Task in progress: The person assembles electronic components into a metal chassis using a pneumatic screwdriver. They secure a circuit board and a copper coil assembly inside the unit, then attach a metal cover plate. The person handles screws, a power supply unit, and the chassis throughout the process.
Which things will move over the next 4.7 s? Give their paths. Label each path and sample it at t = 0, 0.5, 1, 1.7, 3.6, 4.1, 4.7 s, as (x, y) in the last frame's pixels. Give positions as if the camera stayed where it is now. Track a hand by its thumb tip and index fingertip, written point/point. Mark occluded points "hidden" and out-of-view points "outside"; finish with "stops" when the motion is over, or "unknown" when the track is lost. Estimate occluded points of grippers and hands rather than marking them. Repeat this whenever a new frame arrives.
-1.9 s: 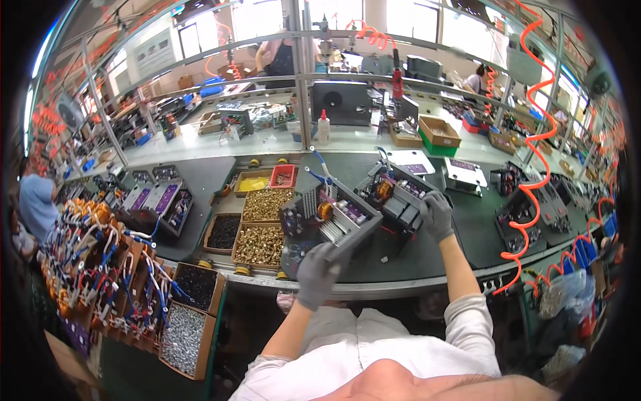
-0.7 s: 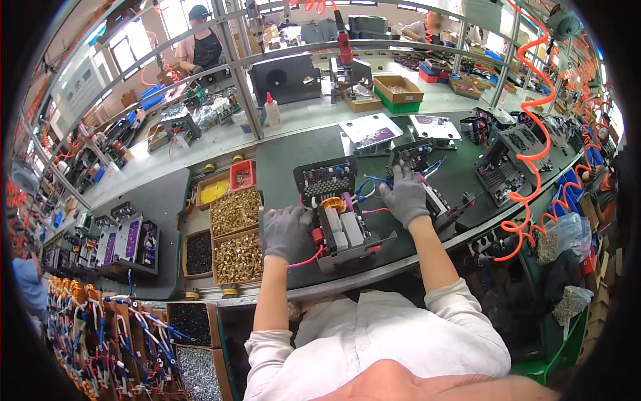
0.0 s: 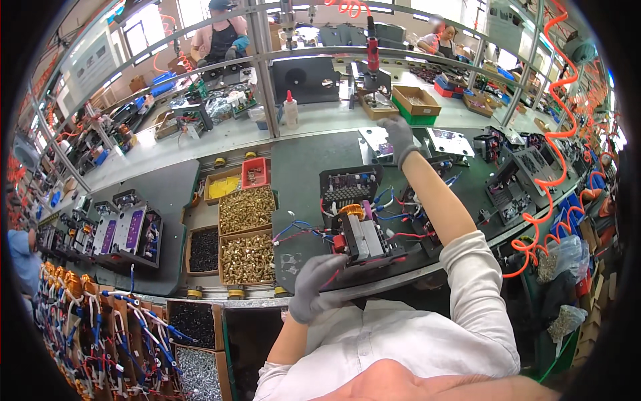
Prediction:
metal cover plate with purple board: (383, 141) (385, 139) (354, 122) (361, 212) (359, 225) stops
metal cover plate with purple board: (371, 156) (371, 156) (371, 156) (371, 156) (371, 156) (379, 150) (378, 72)
left hand: (339, 290)/(335, 258) (289, 282)/(287, 276) (282, 230)/(276, 207) (321, 222)/(325, 206) (294, 265)/(284, 248) (294, 281)/(282, 271) (275, 282)/(257, 270)
right hand: (376, 122)/(380, 121) (380, 139)/(378, 141) (403, 139)/(394, 134) (401, 209)/(387, 204) (357, 107)/(360, 101) (365, 145)/(367, 141) (387, 73)/(392, 65)

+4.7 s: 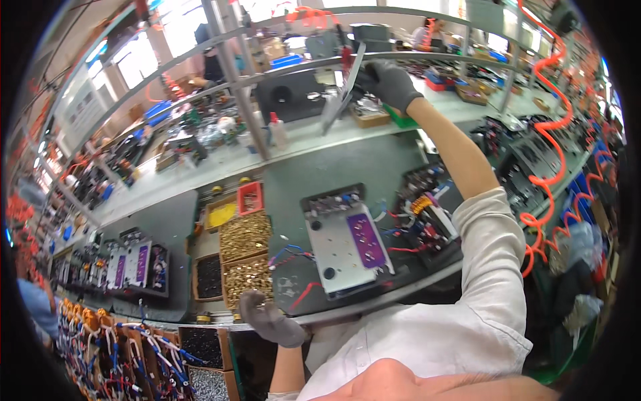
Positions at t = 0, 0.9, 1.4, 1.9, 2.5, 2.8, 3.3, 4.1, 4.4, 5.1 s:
metal cover plate with purple board: (345, 88) (468, 201) (448, 203) (447, 208) (447, 209) (447, 206) (442, 213) (445, 212) (436, 219) (436, 219)
pneumatic screwdriver: (495, 277) (495, 277) (495, 277) (495, 277) (495, 277) (495, 277) (495, 277) (495, 277) (492, 279) (453, 303)
left hand: (268, 308)/(250, 298) (439, 208)/(443, 205) (430, 209)/(432, 204) (426, 216)/(426, 212) (423, 215)/(424, 212) (420, 213)/(424, 210) (432, 231)/(424, 218) (437, 240)/(426, 224) (430, 248)/(421, 233) (259, 299)/(255, 298)
right hand: (364, 83)/(370, 73) (501, 177)/(481, 184) (480, 188)/(464, 187) (479, 200)/(462, 185) (482, 203)/(463, 193) (480, 204)/(468, 210) (473, 213)/(463, 209) (475, 293)/(485, 287) (477, 284)/(486, 274) (450, 274)/(460, 260)

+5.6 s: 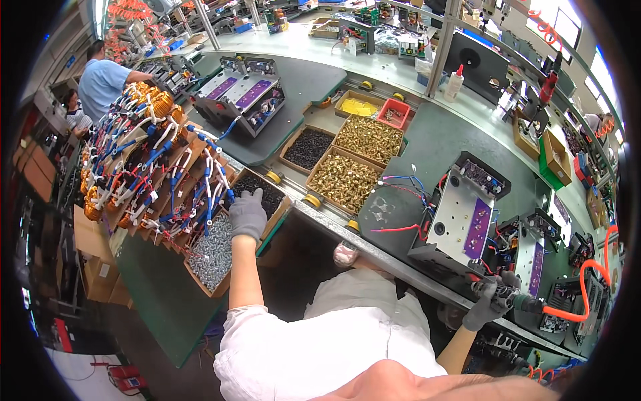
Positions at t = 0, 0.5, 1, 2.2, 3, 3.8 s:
pneumatic screwdriver: (508, 298) (502, 298) (537, 318) (510, 315) (556, 238) (515, 160)
handful of small black screws: hidden (241, 196) (287, 198) (419, 254) (407, 224) (392, 237)
left hand: (257, 202)/(256, 196) (239, 192)/(240, 186) (278, 188)/(290, 184) (413, 235)/(429, 249) (402, 211)/(412, 205) (385, 220)/(401, 223)
right hand: (492, 283)/(511, 276) (487, 283)/(504, 274) (537, 317)/(562, 306) (496, 321)/(544, 294) (522, 212)/(542, 186) (488, 160)/(499, 145)

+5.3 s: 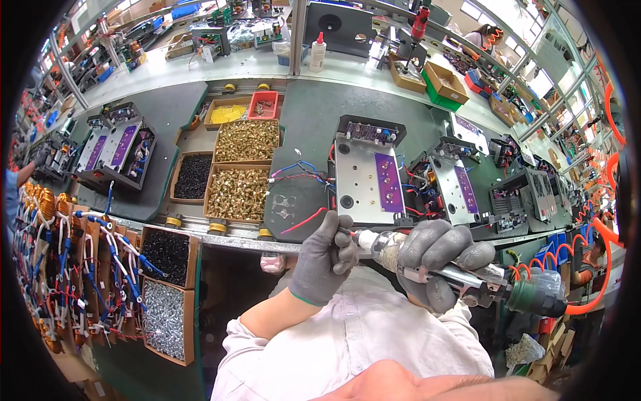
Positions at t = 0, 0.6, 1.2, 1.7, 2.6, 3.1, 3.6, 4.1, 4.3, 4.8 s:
black chassis with copper coil: (450, 186) (450, 186) (450, 186) (450, 186) (450, 186) (450, 186) (450, 186) (450, 186) (489, 177) (475, 179)
pneumatic screwdriver: (456, 273) (453, 152) (432, 148) (482, 184) (518, 280) (519, 273) (513, 273) (534, 232) (545, 189) (517, 156)
handful of small black screws: (343, 235) hidden hidden (323, 254) (427, 255) (429, 248) (431, 238) hidden hidden hidden
left hand: (324, 213)/(346, 223) (333, 213)/(338, 226) (339, 214)/(341, 226) (315, 243)/(327, 237) (426, 235)/(436, 237) (429, 229)/(437, 226) (427, 224)/(435, 220) (432, 216)/(435, 226) (437, 212)/(434, 226) (438, 218)/(431, 234)
right hand: (434, 287)/(472, 260) (420, 159)/(433, 128) (395, 165)/(399, 138) (478, 189)/(488, 143) (507, 289)/(529, 268) (509, 284)/(532, 264) (504, 288)/(525, 268) (531, 242)/(545, 221) (533, 185)/(542, 164) (496, 155)/(502, 139)

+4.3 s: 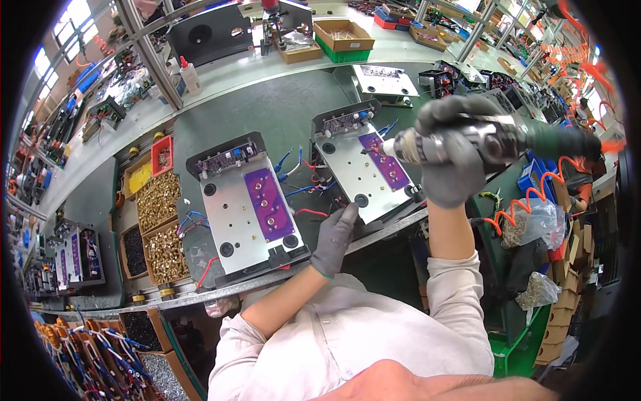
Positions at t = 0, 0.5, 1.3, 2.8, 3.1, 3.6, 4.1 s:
pneumatic screwdriver: (486, 143) (425, 99) (419, 103) (472, 267) (473, 276) (467, 286) (464, 272)
handful of small black screws: hidden hidden hidden (356, 247) (351, 247) (353, 240) (360, 222)
left hand: (350, 205)/(358, 218) (358, 208)/(361, 224) (357, 208)/(363, 223) (346, 236)/(363, 231) (338, 234)/(356, 242) (334, 229)/(355, 229) (341, 217)/(365, 219)
right hand: (459, 144)/(467, 102) (388, 112)/(391, 84) (385, 116)/(387, 88) (447, 279)/(477, 242) (448, 287)/(484, 251) (444, 296)/(484, 265) (443, 305)/(472, 259)

